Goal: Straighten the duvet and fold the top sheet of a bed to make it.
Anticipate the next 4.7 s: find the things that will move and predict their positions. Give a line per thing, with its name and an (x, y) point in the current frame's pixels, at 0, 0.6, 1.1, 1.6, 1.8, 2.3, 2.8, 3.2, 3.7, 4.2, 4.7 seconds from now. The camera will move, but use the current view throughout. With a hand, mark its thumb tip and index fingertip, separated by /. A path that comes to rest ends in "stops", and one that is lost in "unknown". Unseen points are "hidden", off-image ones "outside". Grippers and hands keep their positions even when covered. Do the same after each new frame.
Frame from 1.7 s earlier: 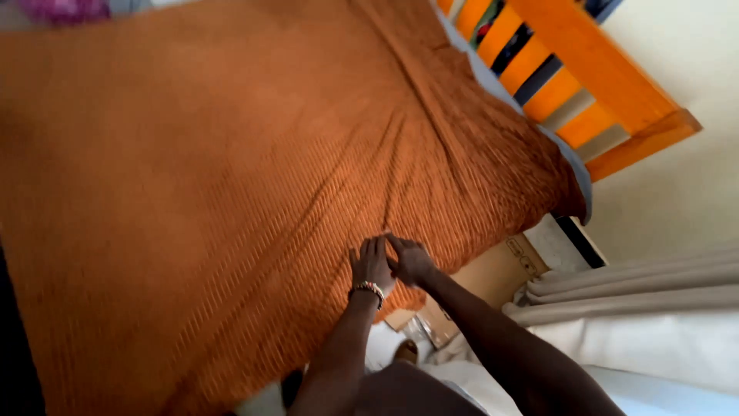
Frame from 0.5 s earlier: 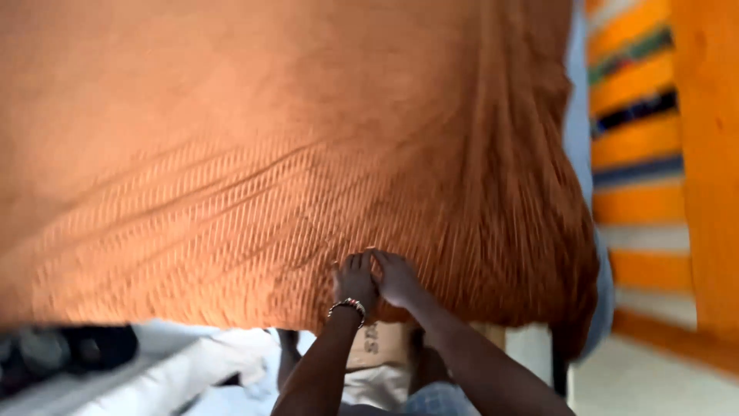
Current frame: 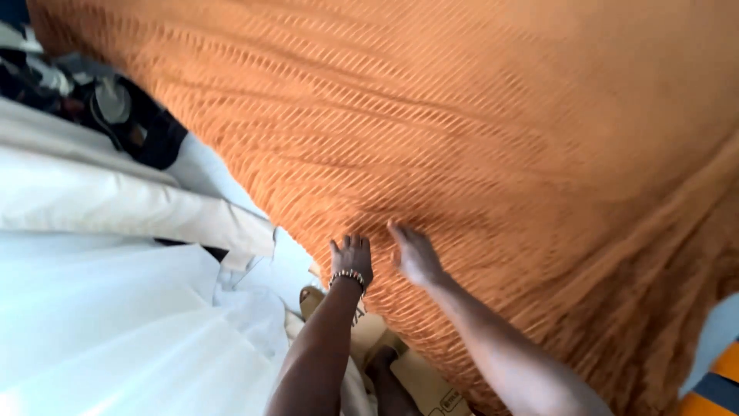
orange ribbed duvet: (485, 150) (419, 163) (394, 170) (406, 147) (390, 116) (274, 46) (215, 24) outside (190, 10) outside (358, 69)
left hand: (363, 267)/(364, 241) (354, 242)/(356, 243) (323, 212)/(326, 211) (304, 252)/(306, 253) (290, 228)/(297, 219) (216, 115)/(219, 104) (96, 11)/(70, 25) (75, 48)/(65, 54) (92, 23)/outside (206, 74)/(192, 47) (354, 240)/(355, 209)
right hand: (391, 253)/(387, 224) (396, 264)/(390, 258) (366, 230)/(368, 228) (365, 262)/(358, 250) (352, 264)/(356, 254) (298, 175)/(302, 176) (159, 78)/(160, 35) (153, 85)/(160, 87) (166, 56)/(175, 19) (218, 105)/(222, 73) (386, 238)/(371, 210)

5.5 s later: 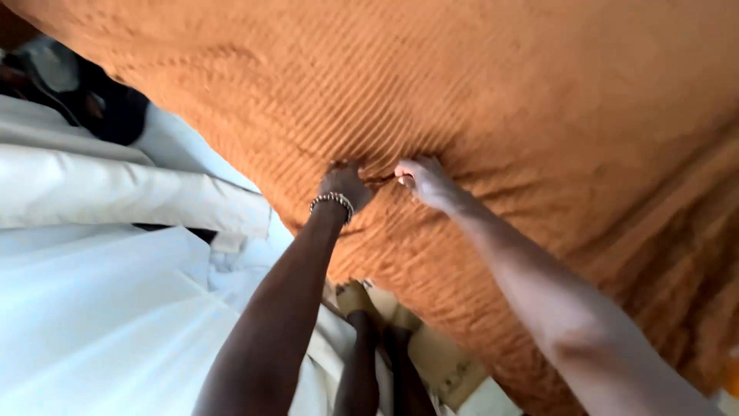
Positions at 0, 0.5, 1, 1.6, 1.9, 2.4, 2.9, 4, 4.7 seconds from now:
orange ribbed duvet: (462, 139) (478, 167) (494, 191) (498, 198) (508, 208) (516, 211) (519, 202) (648, 263) (557, 207)
left hand: (376, 186)/(361, 175) (434, 270)/(433, 259) (473, 312)/(467, 309) (490, 323)/(496, 303) (515, 338)/(507, 314) (561, 396)/(536, 374) (533, 371)/(526, 367) outside (486, 390)/(483, 387)
right hand: (400, 186)/(402, 185) (467, 272)/(455, 257) (485, 299)/(481, 301) (559, 288)/(557, 281) (566, 301)/(560, 295) (597, 358)/(570, 336) (617, 318)/(651, 310) outside outside

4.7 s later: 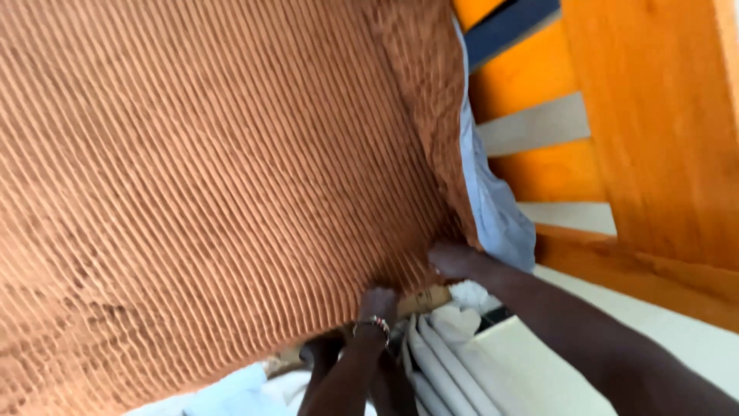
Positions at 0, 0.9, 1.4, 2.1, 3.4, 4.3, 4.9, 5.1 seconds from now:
orange ribbed duvet: (231, 173) (180, 206) (155, 218) outside stops
left hand: (391, 307)/(389, 306) (293, 332)/(290, 301) (302, 332)/(304, 332) (173, 380)/(156, 364) outside unknown
right hand: (431, 270)/(437, 274) (381, 252)/(393, 239) (357, 302)/(363, 296) (199, 384)/(168, 367) outside unknown

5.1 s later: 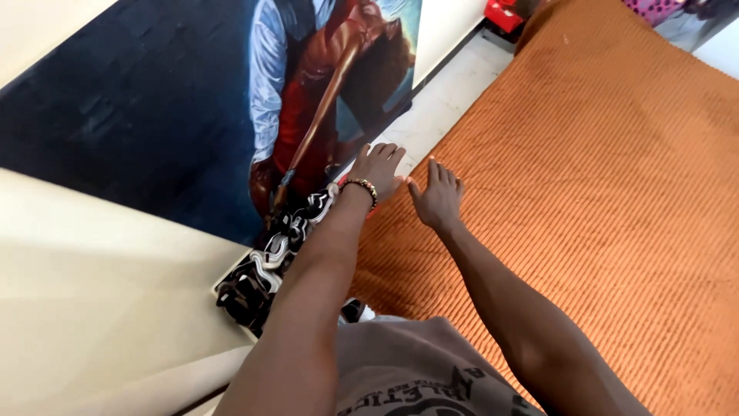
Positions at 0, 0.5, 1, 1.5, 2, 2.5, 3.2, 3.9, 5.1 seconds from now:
orange ribbed duvet: (589, 208) (589, 208) (589, 208) (589, 208) (589, 208) (589, 208) (589, 208) (589, 208) (535, 180)
left hand: (405, 177)/(404, 150) (429, 143)/(435, 120) (452, 98)/(472, 85) (458, 52)/(482, 51) (454, 78)/(480, 80) (454, 62)/(479, 64) (493, 61)/(514, 67) (547, 106)/(563, 117) (553, 164)/(550, 174)
right hand: (407, 177)/(432, 160) (427, 145)/(451, 127) (453, 91)/(483, 86) (461, 52)/(491, 52) (465, 73)/(493, 78) (451, 69)/(481, 69) (496, 72)/(512, 81) (556, 131)/(563, 141) (564, 162)/(558, 155)

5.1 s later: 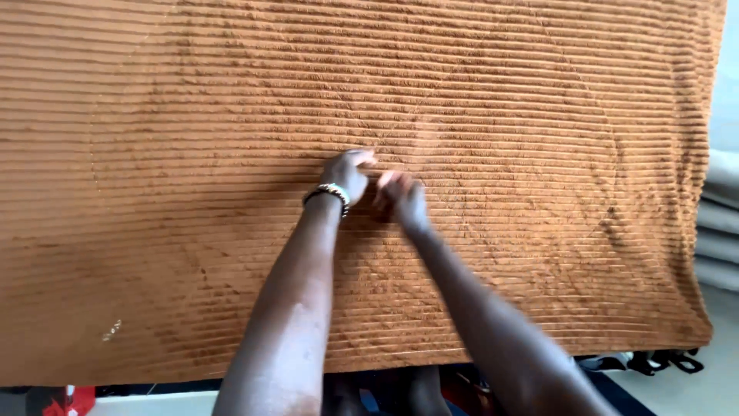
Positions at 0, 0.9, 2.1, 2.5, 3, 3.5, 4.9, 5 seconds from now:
orange ribbed duvet: (358, 173) (238, 208) (9, 207) outside (53, 119) (52, 71) (70, 114) (72, 109)
left hand: (357, 178)/(372, 170) (201, 250)/(166, 226) outside outside outside (48, 92)/(26, 50) (12, 102)/outside (3, 98)/outside
right hand: (385, 176)/(378, 193) (336, 266)/(338, 234) (116, 223)/(118, 185) outside (113, 222)/(105, 187) (46, 130)/(45, 88) outside/(21, 138) (83, 170)/(117, 141)

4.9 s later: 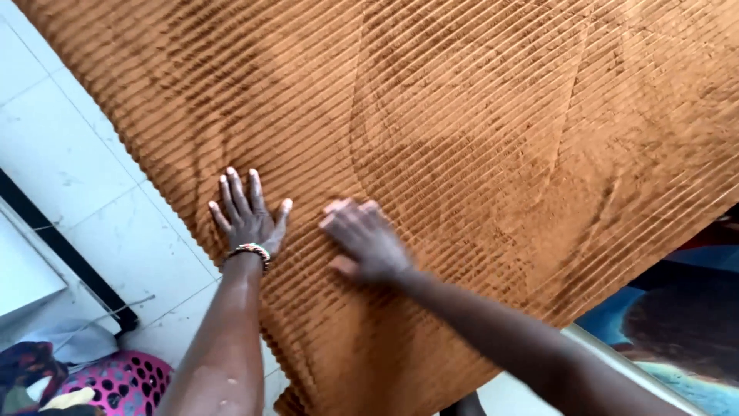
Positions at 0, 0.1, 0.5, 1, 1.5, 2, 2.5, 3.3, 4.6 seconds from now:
orange ribbed duvet: (404, 150) (388, 152) (342, 161) (314, 177) (316, 182) (358, 218) (444, 228) stops
left hand: (288, 201)/(250, 170) (286, 200)/(247, 171) (393, 292)/(403, 250) (228, 128)/(189, 95) (352, 389)/(380, 359) (345, 266)/(353, 231) (442, 329)/(479, 309) (442, 332)/(481, 305) (440, 333)/(481, 303)
right hand: (333, 259)/(328, 217) (381, 214)/(389, 173) (465, 218)/(504, 218) (435, 242)/(475, 238) (433, 245)/(472, 242) (327, 313)/(356, 298) (450, 327)/(464, 313) (468, 316)/(466, 309) (460, 331)/(455, 322)

